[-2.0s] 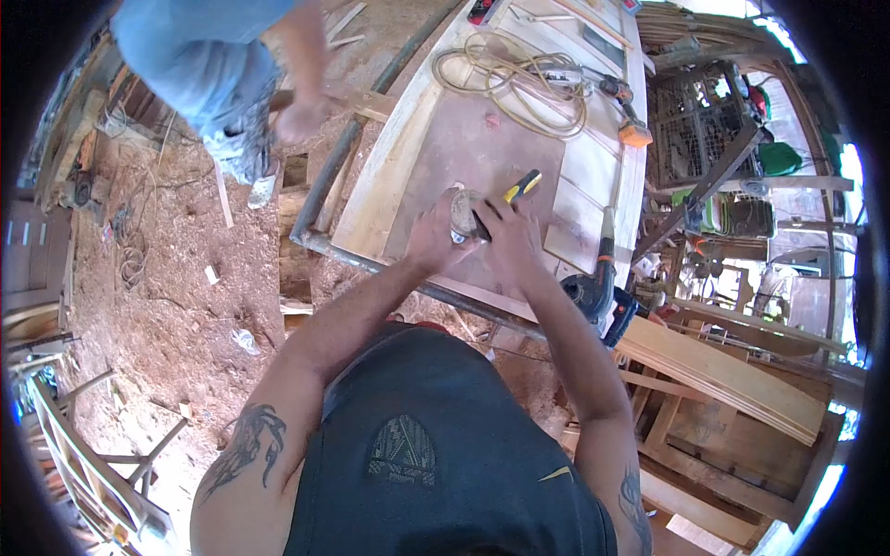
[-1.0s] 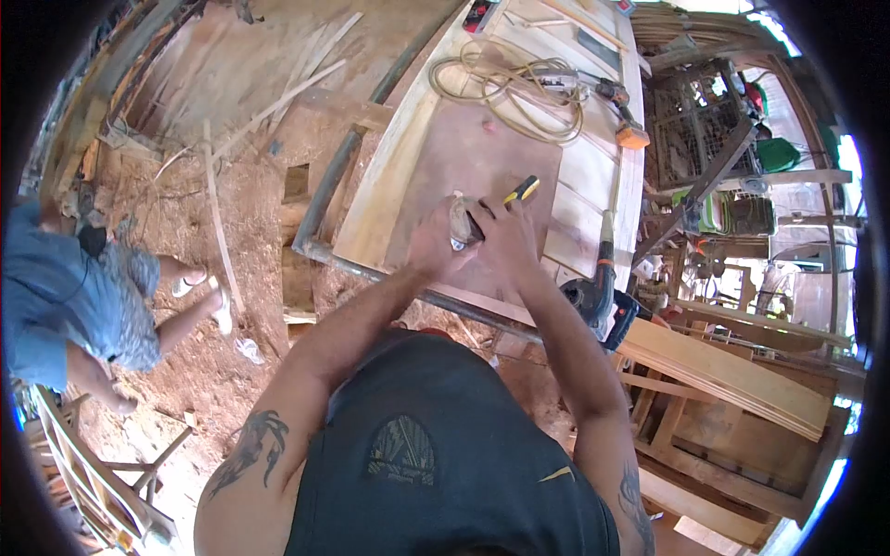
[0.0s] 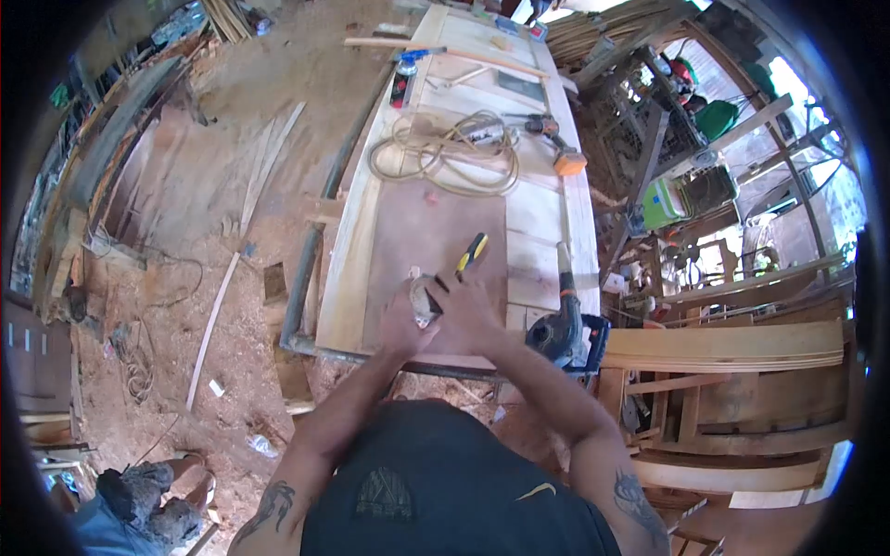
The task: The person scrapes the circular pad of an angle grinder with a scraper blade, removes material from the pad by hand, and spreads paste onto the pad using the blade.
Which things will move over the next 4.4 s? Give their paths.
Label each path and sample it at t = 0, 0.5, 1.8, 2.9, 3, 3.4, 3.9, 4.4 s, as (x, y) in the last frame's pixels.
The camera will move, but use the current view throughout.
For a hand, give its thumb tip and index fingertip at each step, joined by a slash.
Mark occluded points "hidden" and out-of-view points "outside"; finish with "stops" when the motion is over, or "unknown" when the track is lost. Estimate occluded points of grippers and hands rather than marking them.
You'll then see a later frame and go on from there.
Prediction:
orange and black angle grinder with round pad: (421, 304) (420, 311) (421, 308) (425, 328) (431, 328) (447, 334) stops
dark flat scraper blade: (434, 300) (478, 301) (478, 317) stops
left hand: (437, 317)/(412, 278) (442, 320)/(414, 279) (445, 320)/(435, 272) (402, 333)/(368, 244) (393, 332)/(366, 262) (389, 327)/(390, 313) stops
right hand: (437, 308)/(429, 280) (474, 312)/(485, 295) (413, 351)/(419, 336) (396, 354)/(399, 329) (403, 352)/(407, 331) (416, 354)/(421, 339) (418, 356)/(424, 337) (422, 359)/(425, 342)

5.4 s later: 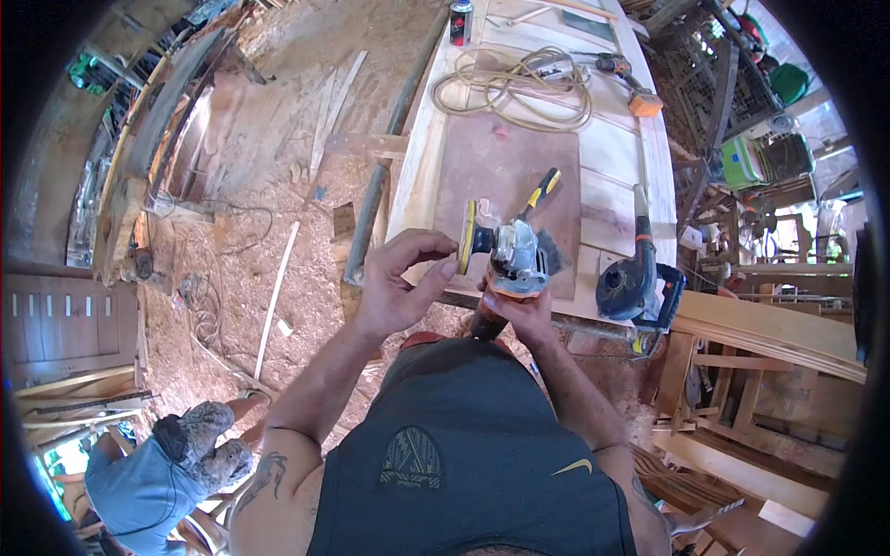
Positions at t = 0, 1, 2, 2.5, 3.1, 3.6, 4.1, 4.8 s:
left hand: (449, 266)/(449, 244) (439, 256)/(440, 251) (437, 263)/(439, 262) (448, 266)/(447, 261) (452, 265)/(453, 261) stops

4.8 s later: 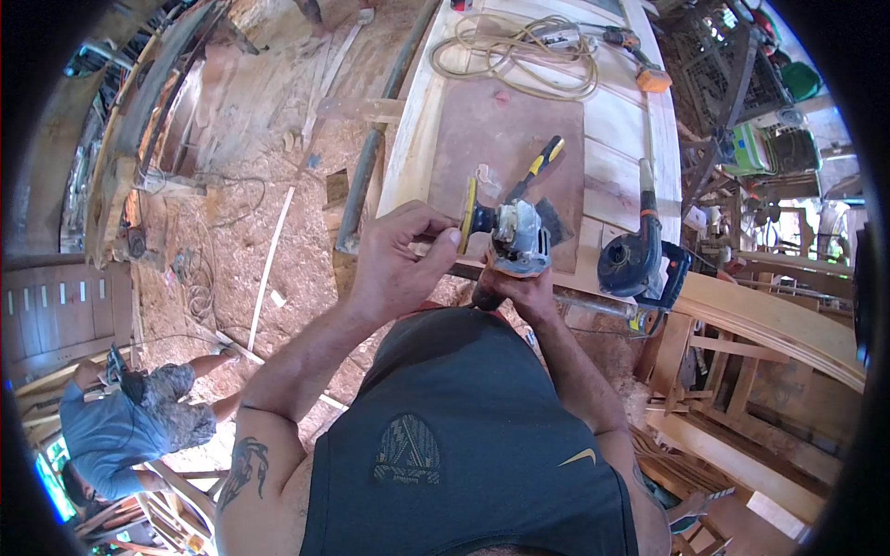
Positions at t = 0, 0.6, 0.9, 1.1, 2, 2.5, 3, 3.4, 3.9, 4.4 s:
orange and black angle grinder with round pad: (519, 256) (519, 256) (503, 236) (487, 218) (467, 208) (468, 203) (465, 209) (481, 198) stops
dark flat scraper blade: (551, 221) (551, 221) (551, 221) (551, 221) (552, 222) (544, 207) (564, 196) (551, 181) (542, 170) (541, 170)
left hand: (452, 234)/(450, 234) (455, 234)/(455, 237) (472, 229)/(450, 169) (485, 212)/(455, 147) (502, 187)/(486, 136) (487, 184)/(482, 136) (500, 177)/(492, 145) (486, 164)/(486, 146) (496, 162)/(484, 149) (497, 162)/(484, 146)
right hand: (483, 280)/(493, 248) (486, 279)/(495, 248) (480, 258)/(481, 234) (470, 241)/(465, 224) (528, 242)/(547, 213) (534, 219)/(549, 204) (567, 195)/(559, 187) (550, 181)/(544, 173) (544, 169)/(539, 163) (544, 167)/(539, 160)

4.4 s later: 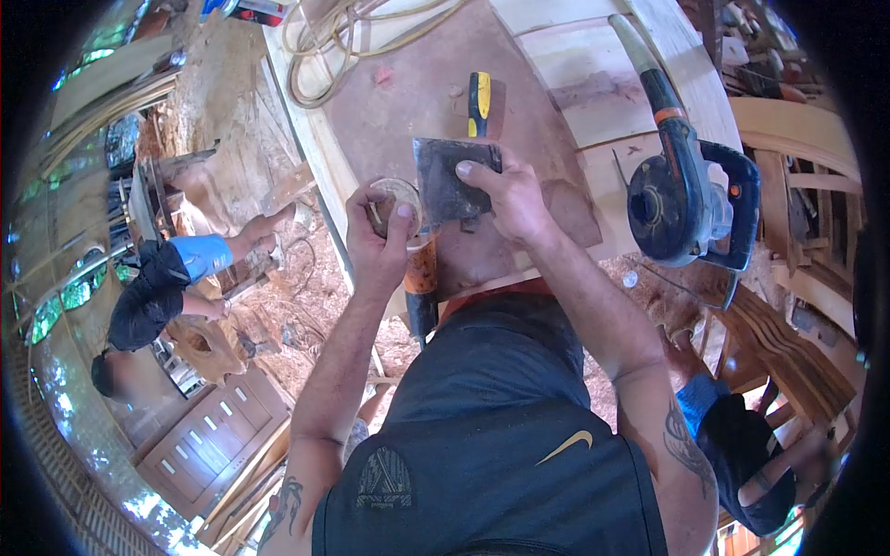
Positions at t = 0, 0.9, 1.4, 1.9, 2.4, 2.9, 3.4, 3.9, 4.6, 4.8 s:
orange and black angle grinder with round pad: (420, 256) (397, 233) (406, 224) (408, 217) (409, 217) (408, 218) (404, 229) (403, 266) stops
dark flat scraper blade: (453, 179) (531, 190) stops
left hand: (402, 205)/(381, 189) (427, 211)/(370, 187) (420, 211)/(376, 194) (417, 208)/(381, 197) (417, 209)/(382, 198) (423, 212)/(379, 197) (408, 229)/(376, 195) (396, 247)/(366, 205) (381, 237)/(365, 224) (384, 229)/(375, 195)
right hand: (460, 165)/(455, 149) (535, 182)/(545, 143) (444, 246)/(443, 188) (418, 237)/(411, 181) (421, 239)/(411, 187) (420, 235)/(409, 182) (412, 240)/(409, 186) stops

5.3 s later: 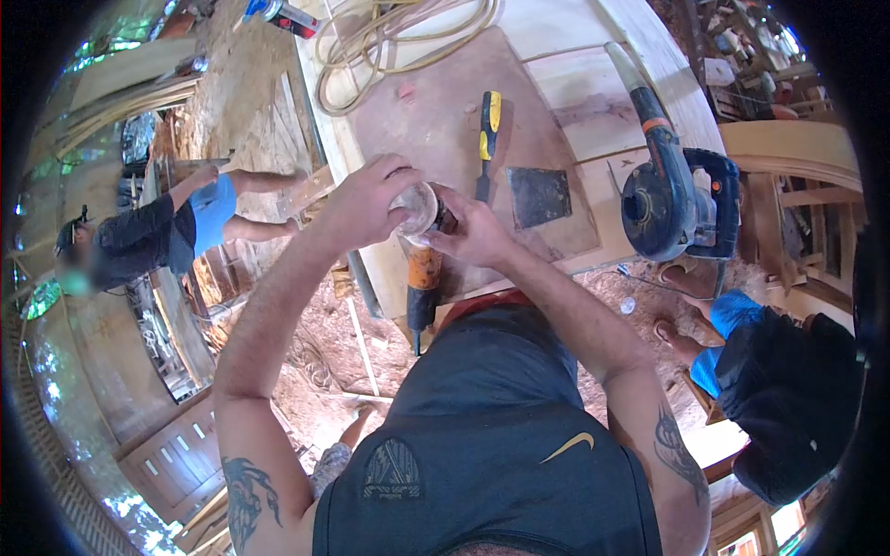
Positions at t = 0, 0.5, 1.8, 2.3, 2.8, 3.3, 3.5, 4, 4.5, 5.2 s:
orange and black angle grinder with round pad: (424, 256) (425, 255) (425, 256) (426, 255) (427, 256) (430, 257) (429, 258) (424, 254) (409, 224) (409, 224)
dark flat scraper blade: (538, 196) (538, 196) (527, 190) (529, 194) (531, 193) (533, 195) (534, 194) (531, 212) (488, 258) (489, 228)
left hand: (406, 217)/(421, 176) (408, 206)/(414, 174) (429, 235)/(414, 177) (428, 228)/(398, 172) (433, 223)/(399, 175) (431, 221)/(393, 175) (433, 225)/(401, 173) (408, 228)/(382, 187) (447, 244)/(450, 240) (370, 208)/(365, 187)
right hand: (425, 239)/(427, 186) (420, 241)/(428, 170) (525, 198)/(539, 154) (545, 219)/(548, 166) (538, 209)/(562, 158) (546, 202)/(568, 169) (549, 201)/(567, 172) (553, 209)/(567, 193) (514, 227)/(521, 213) (488, 230)/(476, 213)

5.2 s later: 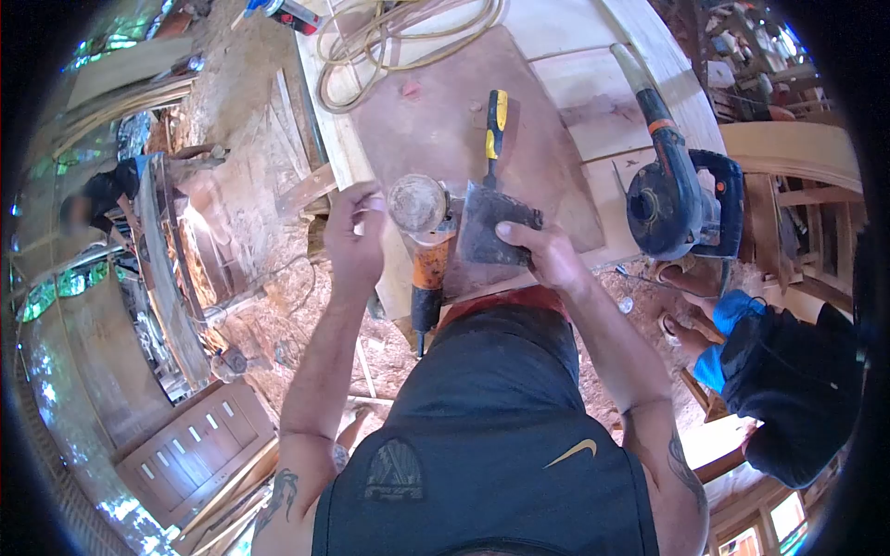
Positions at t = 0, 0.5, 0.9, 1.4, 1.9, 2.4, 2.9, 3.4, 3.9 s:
dark flat scraper blade: (496, 227) (480, 216) (481, 217) (479, 218) (483, 214) (494, 195) stops
left hand: (377, 205)/(372, 184) (422, 206)/(411, 171) (427, 201)/(402, 177) stops
right hand: (499, 229)/(485, 211) (482, 215)/(472, 203) (483, 216)/(473, 203) (481, 217)/(471, 207) (487, 213)/(476, 199) (503, 195)/(488, 181) stops

